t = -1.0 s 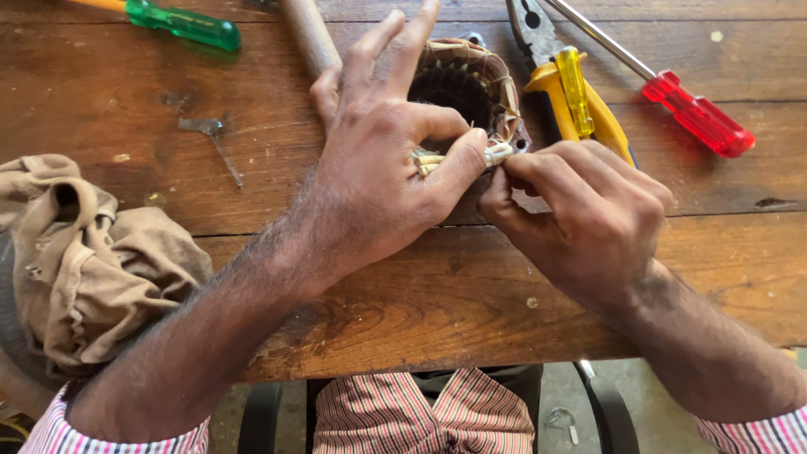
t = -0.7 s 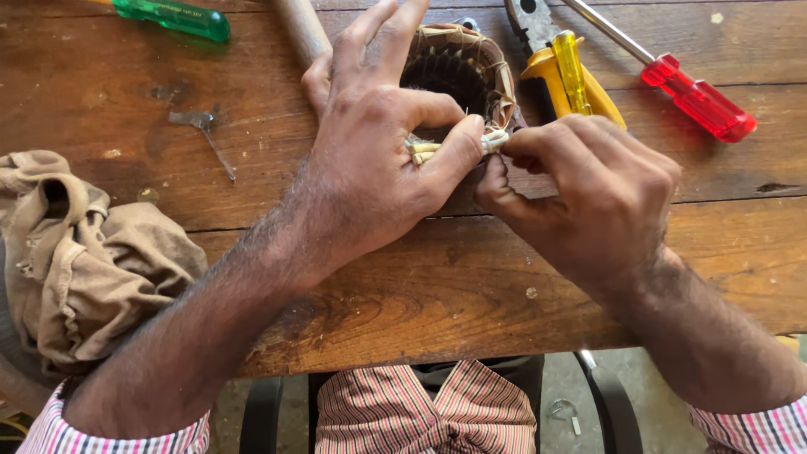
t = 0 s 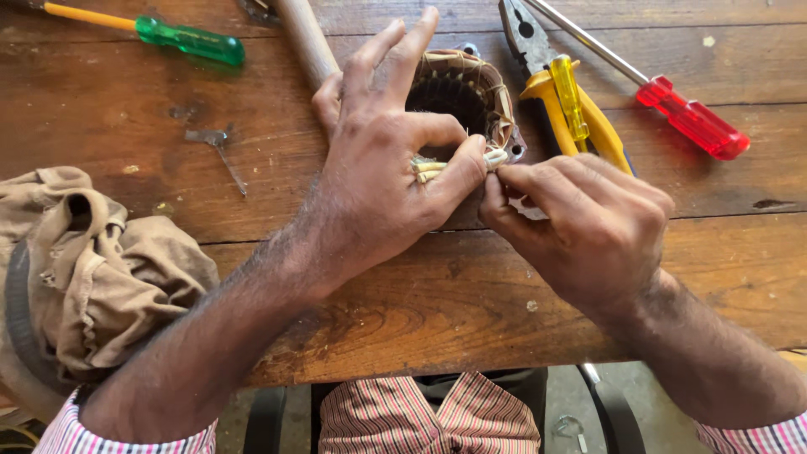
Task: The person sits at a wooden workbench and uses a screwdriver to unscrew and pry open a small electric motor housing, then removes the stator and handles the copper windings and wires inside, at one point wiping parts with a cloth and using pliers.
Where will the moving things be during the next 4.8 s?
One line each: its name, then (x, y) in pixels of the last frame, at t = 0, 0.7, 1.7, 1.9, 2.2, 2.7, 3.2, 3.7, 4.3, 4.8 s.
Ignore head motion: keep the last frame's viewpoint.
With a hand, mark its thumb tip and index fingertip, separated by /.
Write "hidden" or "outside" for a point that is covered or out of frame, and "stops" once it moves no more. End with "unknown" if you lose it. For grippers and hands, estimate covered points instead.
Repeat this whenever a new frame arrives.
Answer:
left hand: (476, 154)/(461, 150) (486, 151)/(474, 118) (491, 159)/(479, 124) (494, 154)/(480, 120) (492, 159)/(478, 124) (494, 160)/(479, 129) (484, 152)/(466, 122) (485, 156)/(469, 133) (486, 154)/(474, 139) (487, 159)/(477, 142)
right hand: (489, 179)/(507, 177) (490, 181)/(505, 170) (506, 164)/(518, 149) (506, 180)/(515, 161) (497, 179)/(513, 168) (492, 179)/(504, 173) (518, 163)/(536, 160) (513, 178)/(528, 166) (510, 174)/(525, 165) (519, 161)/(527, 156)

